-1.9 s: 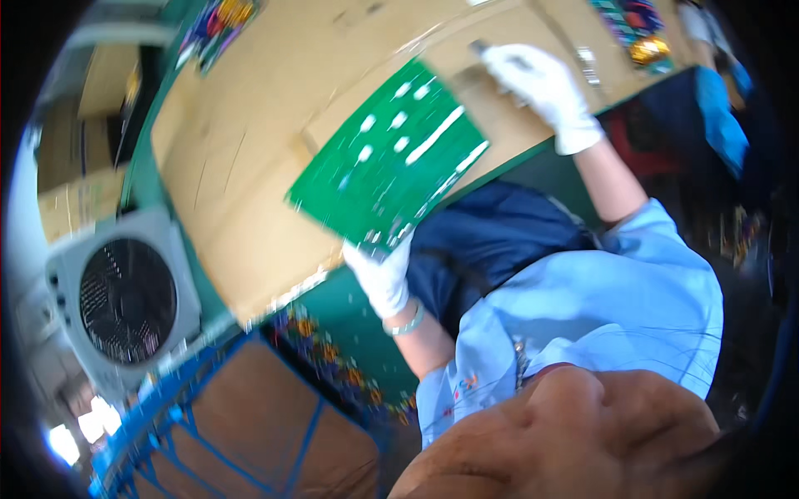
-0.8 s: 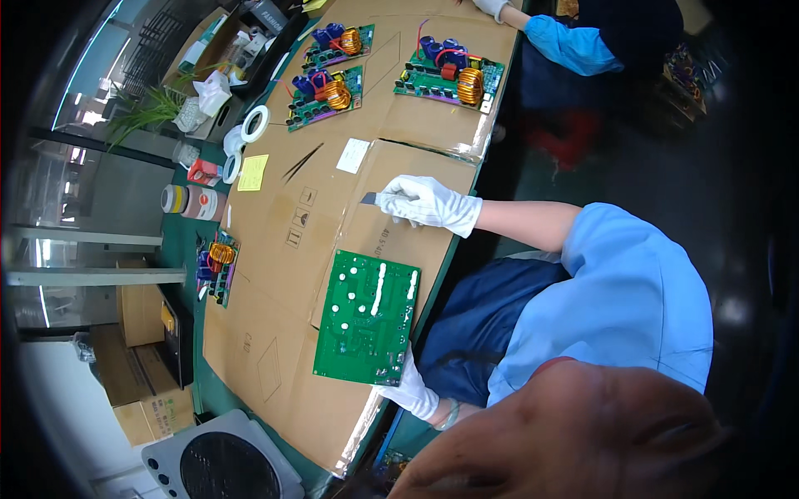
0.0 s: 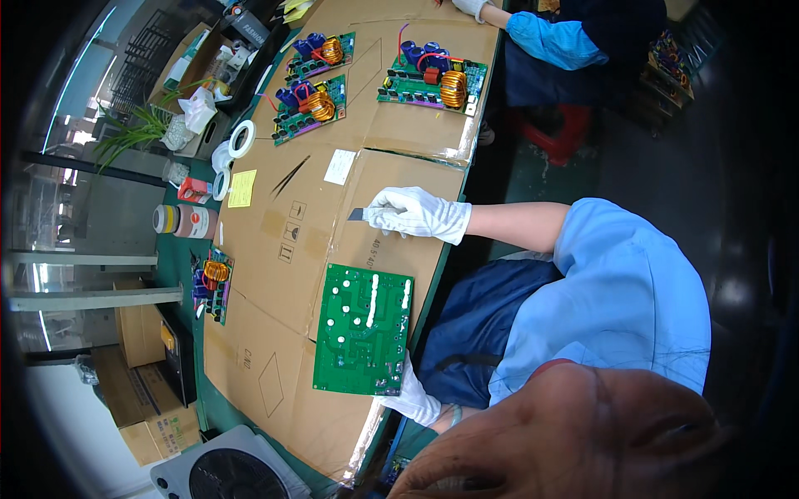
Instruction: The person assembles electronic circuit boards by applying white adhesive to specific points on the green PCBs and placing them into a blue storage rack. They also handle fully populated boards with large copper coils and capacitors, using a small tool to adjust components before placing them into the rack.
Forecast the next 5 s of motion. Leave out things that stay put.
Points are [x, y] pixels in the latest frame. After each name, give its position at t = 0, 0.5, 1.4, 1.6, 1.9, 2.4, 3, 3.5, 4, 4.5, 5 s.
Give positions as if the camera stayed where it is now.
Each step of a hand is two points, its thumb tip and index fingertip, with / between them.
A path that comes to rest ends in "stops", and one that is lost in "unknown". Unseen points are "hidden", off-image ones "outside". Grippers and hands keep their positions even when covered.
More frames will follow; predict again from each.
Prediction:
green circuit board with copper coil: hidden hidden hidden hidden hidden hidden [354, 305] [361, 314] [370, 322] [375, 325] [378, 326]
small flat metal blade: [362, 215] [355, 219] [347, 216] [348, 216] [348, 216] [348, 221] [357, 211] [364, 214] [374, 193] [384, 231] [388, 244]
right hand: [374, 222]/[373, 217] [365, 227]/[367, 218] [355, 227]/[359, 215] [356, 228]/[359, 215] [357, 227]/[360, 213] [361, 232]/[360, 218] [372, 216]/[369, 207] [376, 218]/[369, 203] [375, 220]/[361, 204] [381, 244]/[362, 230] [382, 259]/[365, 250]

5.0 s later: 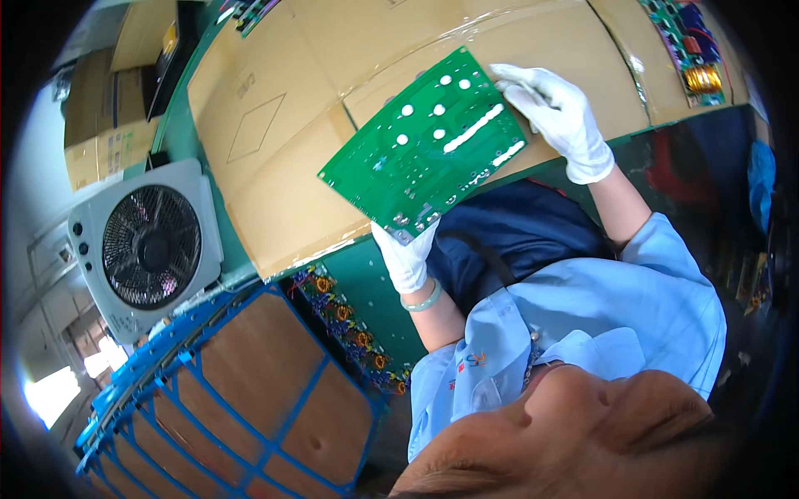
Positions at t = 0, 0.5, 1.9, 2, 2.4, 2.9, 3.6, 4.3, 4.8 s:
small flat metal blade: [529, 91] [530, 93] [541, 76] [541, 74] [545, 76] [555, 88] [561, 96] [567, 87] [568, 80]
left hand: [442, 207]/[405, 182] [438, 205]/[409, 185] [424, 194]/[414, 174] [428, 194]/[415, 172] [434, 197]/[409, 173] [434, 209]/[404, 182] [437, 210]/[398, 184] [434, 207]/[408, 178] [425, 202]/[409, 174]
right hand: [510, 96]/[499, 71] [506, 104]/[496, 82] [519, 91]/[502, 76] [520, 90]/[504, 74] [521, 90]/[507, 74] [526, 96]/[510, 80] [524, 104]/[507, 90] [529, 96]/[515, 78] [532, 93]/[518, 74]

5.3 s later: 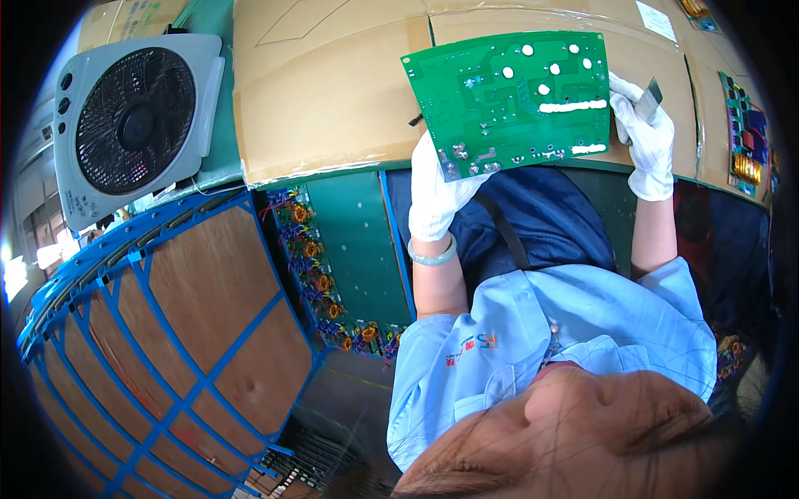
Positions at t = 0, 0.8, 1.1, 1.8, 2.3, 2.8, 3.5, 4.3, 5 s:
green circuit board with copper coil: [511, 102] [511, 115] [410, 194] [338, 291] [361, 297] [362, 292] [360, 295] [350, 302] [350, 302]
small flat metal blade: [648, 101] [657, 90] [614, 58] hidden hidden hidden hidden hidden hidden
left hand: [486, 152]/[472, 118] [515, 190]/[479, 126] [441, 227]/[391, 175] [362, 263]/[343, 274] [378, 272]/[372, 279] [371, 263]/[368, 278] [371, 266]/[367, 278] [407, 177]/[390, 169] [445, 88]/[458, 128]
right hand: [615, 95]/[607, 76] [620, 94]/[604, 73] [573, 77]/[549, 55] [556, 55]/[554, 43] [576, 36]/[572, 27] [601, 26]/[600, 23] [537, 56]/[540, 47] [664, 60]/[648, 34] [740, 170]/[758, 168]

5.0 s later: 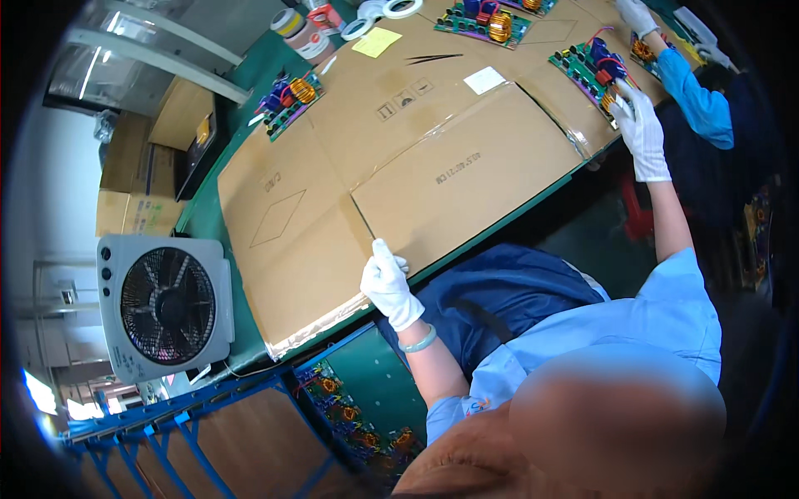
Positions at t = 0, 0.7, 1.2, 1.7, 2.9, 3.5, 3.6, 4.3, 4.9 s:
green circuit board with copper coil: [597, 77] [517, 97] [412, 250] [399, 234] [393, 209] [390, 219] stops
small flat metal blade: hidden hidden [488, 266] hidden hidden hidden hidden hidden [514, 145]
left hand: [377, 240]/[400, 263] [361, 255]/[392, 263] [342, 318]/[344, 298] [358, 301]/[359, 287] [447, 224]/[394, 171] [382, 219]/[370, 205] [384, 221]/[375, 210] [395, 221]/[390, 213] [372, 220]/[382, 209]
right hand: [614, 105]/[620, 83] [572, 111]/[564, 74] [480, 277]/[453, 244] [488, 244]/[453, 218] [515, 210]/[472, 173] [506, 205]/[467, 170] [506, 204]/[466, 170] [512, 204]/[471, 170] [514, 200]/[472, 166]

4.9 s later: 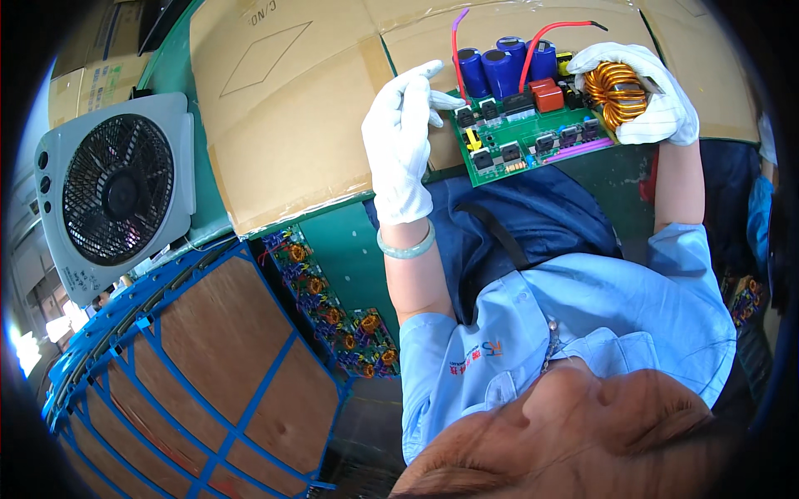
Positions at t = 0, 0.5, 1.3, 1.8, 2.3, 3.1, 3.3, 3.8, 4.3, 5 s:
small flat metal blade: [650, 86] [651, 83] [654, 85] [638, 62] [636, 72] [630, 81] [628, 83] [624, 88] [625, 87] [628, 66]
left hand: [418, 78]/[431, 67] [415, 86]/[430, 74] [362, 101]/[380, 83] [480, 121]/[415, 54] [505, 126]/[447, 58] [534, 150]/[507, 114] [553, 141]/[518, 114] [553, 130]/[517, 117] [564, 118]/[535, 102] [437, 113]/[447, 96]
right hand: [623, 143]/[580, 68] [626, 141]/[582, 67] [626, 141]/[584, 67] [612, 127]/[572, 58] [611, 135]/[573, 67] [605, 146]/[567, 72] [608, 149]/[569, 74] [602, 149]/[563, 74] [604, 145]/[563, 75] [598, 132]/[563, 59]

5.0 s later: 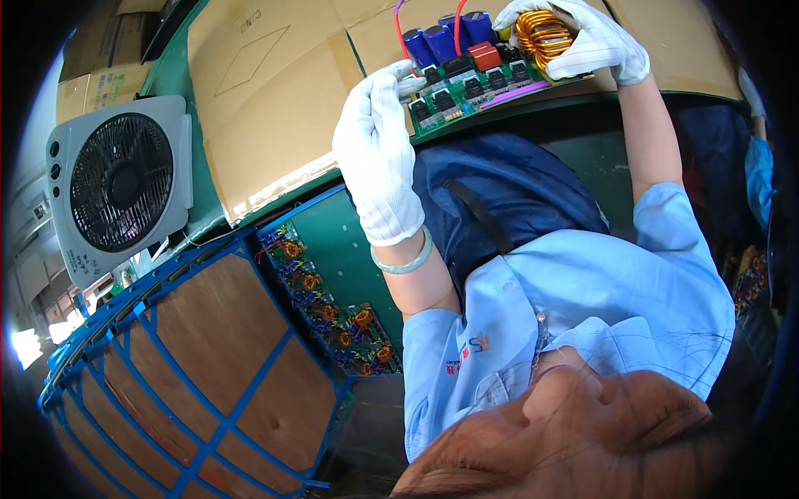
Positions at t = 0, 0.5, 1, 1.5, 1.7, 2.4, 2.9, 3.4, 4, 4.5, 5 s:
green circuit board with copper coil: [481, 72] [478, 72] [477, 76] [480, 86] [477, 94] [481, 97] [489, 76] outside [486, 28] [490, 49] [479, 68]
small flat metal blade: [564, 17] [567, 19] [570, 20] hidden hidden hidden hidden hidden hidden hidden [596, 95]
left hand: [381, 79]/[395, 69] [375, 86]/[392, 74] [374, 86]/[391, 73] [406, 101]/[424, 89] [414, 110]/[433, 100] [425, 123]/[441, 110] [410, 108]/[414, 92] [479, 100]/[471, 88] [510, 45]/[487, 40] [489, 63]/[474, 60] [455, 93]/[443, 58]
right hand: [545, 83]/[504, 25] [550, 86]/[507, 28] [552, 87]/[507, 27] [562, 100]/[526, 46] [561, 116]/[530, 66] [561, 125]/[533, 81] [564, 103]/[547, 56] [509, 18]/outside outside outside [560, 78]/[550, 59]

